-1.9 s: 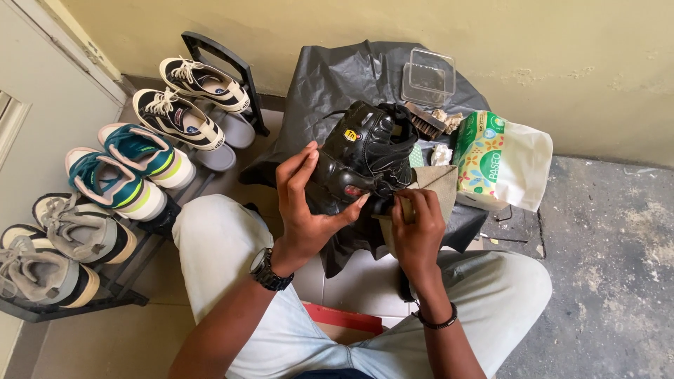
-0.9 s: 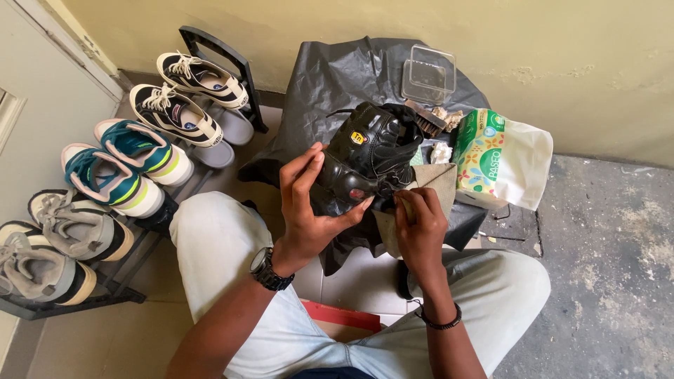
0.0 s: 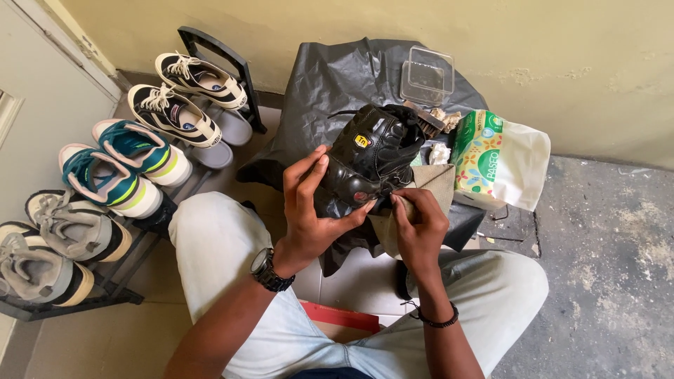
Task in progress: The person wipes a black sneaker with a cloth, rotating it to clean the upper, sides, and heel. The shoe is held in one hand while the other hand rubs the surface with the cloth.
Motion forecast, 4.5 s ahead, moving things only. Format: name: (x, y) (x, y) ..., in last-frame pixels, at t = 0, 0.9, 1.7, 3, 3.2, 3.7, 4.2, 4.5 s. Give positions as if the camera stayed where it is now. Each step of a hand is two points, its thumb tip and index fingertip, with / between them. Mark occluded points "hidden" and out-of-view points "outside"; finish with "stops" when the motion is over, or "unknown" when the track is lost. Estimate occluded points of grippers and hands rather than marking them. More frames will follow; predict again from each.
black sneaker: (370, 159) (367, 157) (349, 136) (347, 131) (348, 131) (354, 139) (361, 144) (359, 145)
beige cloth: (419, 203) (419, 203) (411, 208) stops
left hand: (372, 200)/(325, 156) (370, 198)/(322, 154) (340, 171)/(287, 131) (327, 158)/(277, 125) (327, 159)/(276, 123) (343, 173)/(292, 131) (349, 179)/(302, 135) (351, 180)/(304, 137)
right hand: (395, 195)/(395, 191) (392, 195)/(392, 190) (403, 190)/(402, 188) (408, 175)/(406, 170) (406, 180)/(404, 171) (403, 186)/(409, 174) (409, 187)/(406, 183) (403, 187)/(401, 182)

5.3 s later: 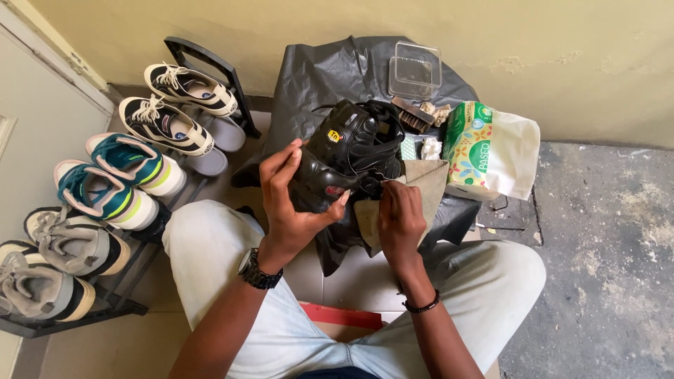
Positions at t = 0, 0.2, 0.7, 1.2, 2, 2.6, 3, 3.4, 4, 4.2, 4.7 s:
black sneaker: (347, 154) (345, 154) (343, 153) (342, 152) (345, 154) (342, 152) (345, 152) (338, 141) (314, 120) (319, 125) (337, 138)
beige cloth: (402, 205) (401, 206) (399, 205) (398, 205) (400, 207) (397, 207) (400, 206) (396, 212) (396, 211) (392, 220) (396, 228)
left hand: (344, 191)/(298, 150) (345, 190)/(297, 150) (342, 189)/(295, 148) (342, 189)/(294, 148) (344, 189)/(297, 149) (339, 188)/(293, 147) (339, 188)/(294, 145) (323, 179)/(276, 134) (271, 148)/(223, 125) (269, 148)/(230, 126) (274, 164)/(237, 117)
right hand: (390, 188)/(384, 185) (392, 189)/(384, 185) (388, 187)/(381, 181) (389, 189)/(381, 183) (389, 189)/(381, 183) (386, 190)/(378, 183) (394, 189)/(387, 184) (411, 182)/(409, 177) (425, 182)/(423, 175) (431, 179)/(410, 171) (423, 194)/(414, 186)

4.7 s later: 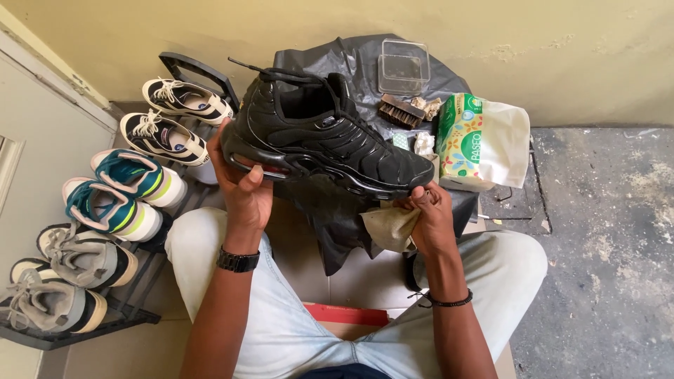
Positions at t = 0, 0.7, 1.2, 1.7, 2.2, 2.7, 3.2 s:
black sneaker: (324, 139) (327, 137) (316, 133) (304, 125) (295, 125) (306, 128) (297, 126)
beige cloth: (392, 224) (391, 226) (384, 227) (389, 221) (397, 207) (395, 197) (390, 190)
left hand: (262, 169)/(224, 125) (276, 160)/(238, 121) (325, 170)/(279, 134) (322, 170)/(271, 133) (309, 166)/(259, 151) (319, 163)/(263, 157) (330, 165)/(259, 144)
right hand: (416, 189)/(407, 182) (415, 186)/(407, 188) (394, 194)/(391, 194) (401, 201)/(390, 187) (418, 183)/(423, 177) (402, 184)/(409, 168) (392, 180)/(386, 167)

